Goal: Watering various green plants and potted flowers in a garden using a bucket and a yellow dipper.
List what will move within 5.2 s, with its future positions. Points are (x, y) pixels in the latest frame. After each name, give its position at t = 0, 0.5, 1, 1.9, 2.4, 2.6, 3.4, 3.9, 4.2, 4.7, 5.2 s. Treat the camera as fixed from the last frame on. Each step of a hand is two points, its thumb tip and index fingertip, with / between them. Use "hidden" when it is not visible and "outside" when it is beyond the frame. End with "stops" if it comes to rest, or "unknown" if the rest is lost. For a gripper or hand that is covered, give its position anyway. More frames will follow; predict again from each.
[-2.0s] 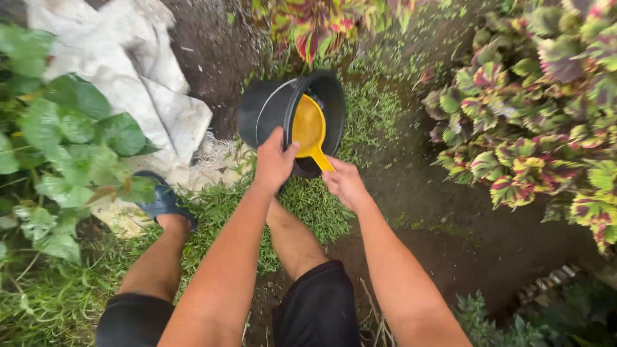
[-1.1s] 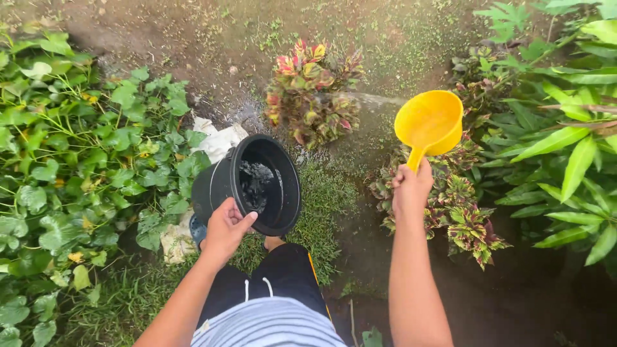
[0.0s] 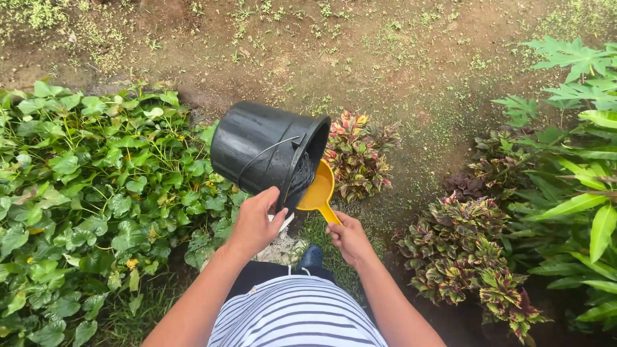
black plastic bucket: (270, 154) (261, 134) (270, 121) (345, 189) (422, 217) (443, 222) (513, 237) (569, 233) outside (615, 230) (524, 206)
yellow plastic dipper: (316, 188) (302, 181) (332, 179) (417, 252) (451, 269) (489, 285) (466, 309) (502, 292) (513, 270) (515, 271) (457, 305)
left hand: (286, 211)/(270, 208) (270, 206)/(265, 198) (276, 177)/(263, 172) (321, 214)/(316, 205) (398, 233)/(395, 223) (419, 238)/(416, 227) (490, 246)/(489, 235) (531, 251)/(532, 238) (555, 239)/(563, 236) (555, 243)/(562, 235) (505, 202)/(505, 194)
right hand: (330, 226)/(326, 214) (318, 215)/(312, 206) (352, 205)/(348, 199) (421, 288)/(420, 283) (468, 290)/(468, 287) (485, 297)/(488, 295) (476, 326)/(477, 324) (484, 315)/(484, 311) (494, 286)/(495, 280) (493, 288)/(492, 284) (448, 311)/(450, 309)

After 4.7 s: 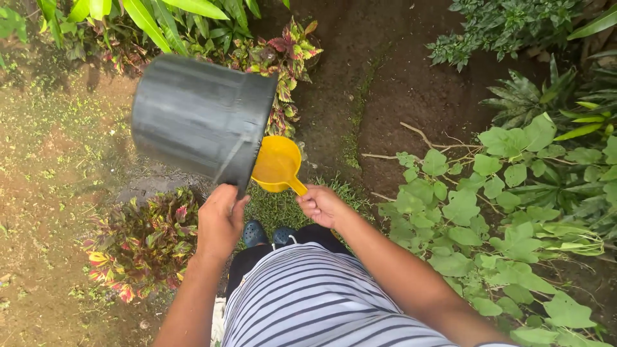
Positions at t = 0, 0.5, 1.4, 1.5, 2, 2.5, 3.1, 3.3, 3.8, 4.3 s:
black plastic bucket: (204, 120) (195, 190) (271, 112) (288, 95) (359, 13) outside (371, 10) (357, 36) (252, 128) (141, 188)
yellow plastic dipper: (277, 165) (320, 194) (365, 67) (353, 62) (363, 30) outside (365, 15) (353, 45) (252, 131) (143, 190)
left hand: (246, 199)/(235, 199) (197, 222)/(185, 225) (267, 139)/(256, 144) (285, 118)/(274, 124) (346, 30)/(341, 28) outside (352, 6)/(349, 5) (334, 27)/(332, 23) (221, 115)/(221, 111) (94, 191)/(89, 180)
right hand: (304, 197)/(298, 192) (328, 205)/(326, 203) (374, 111)/(366, 103) (374, 106)/(362, 99) (388, 47)/(389, 53) (392, 5)/(388, 10) (380, 21)/(397, 25) (364, 49)/(387, 65) (248, 147)/(256, 154) (142, 214)/(154, 213)

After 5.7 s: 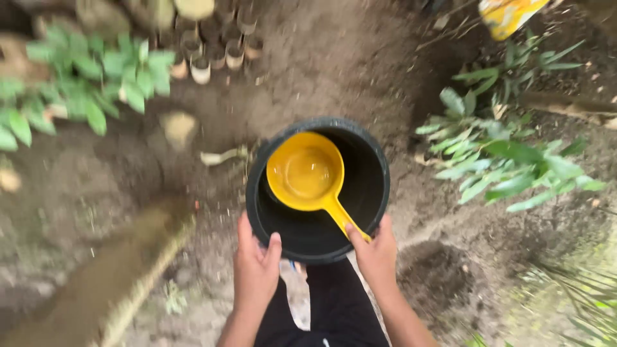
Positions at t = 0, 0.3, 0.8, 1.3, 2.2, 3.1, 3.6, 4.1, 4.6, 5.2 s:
black plastic bucket: (317, 191) (339, 136) (382, 17) outside outside outside outside outside outside outside
yellow plastic dipper: (307, 174) (326, 125) (369, 6) outside outside outside outside outside outside outside
left hand: (278, 236)/(252, 206) (295, 171)/(275, 137) (336, 40)/(312, 7) outside outside outside outside outside outside outside
right hand: (351, 225)/(363, 218) (365, 180)/(377, 178) (411, 62)/(426, 70) outside outside outside outside outside outside outside

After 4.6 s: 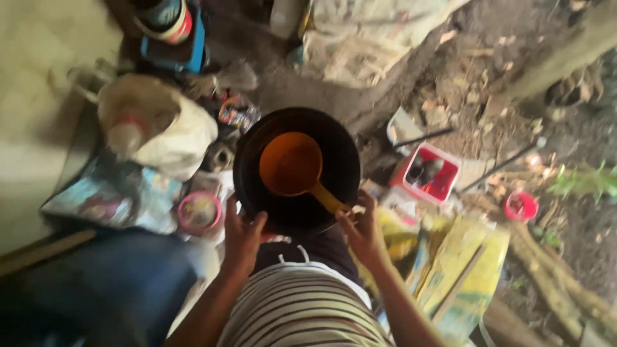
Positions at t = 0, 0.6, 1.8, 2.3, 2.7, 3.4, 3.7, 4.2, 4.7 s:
black plastic bucket: (297, 172) (298, 59) outside outside outside outside outside outside outside
yellow plastic dipper: (292, 166) (299, 55) outside outside outside outside outside outside outside
left hand: (266, 215)/(246, 193) (285, 109)/(261, 93) outside outside outside outside outside outside outside
right hand: (340, 214)/(357, 191) (392, 90)/(398, 71) outside outside outside outside outside outside outside

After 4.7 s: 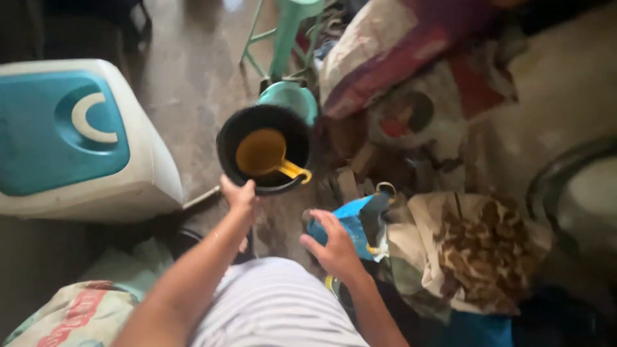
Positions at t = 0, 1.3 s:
black plastic bucket: (264, 150) outside
yellow plastic dipper: (263, 154) outside
left hand: (251, 185)/(233, 176) outside
right hand: (302, 241)/(310, 214) outside

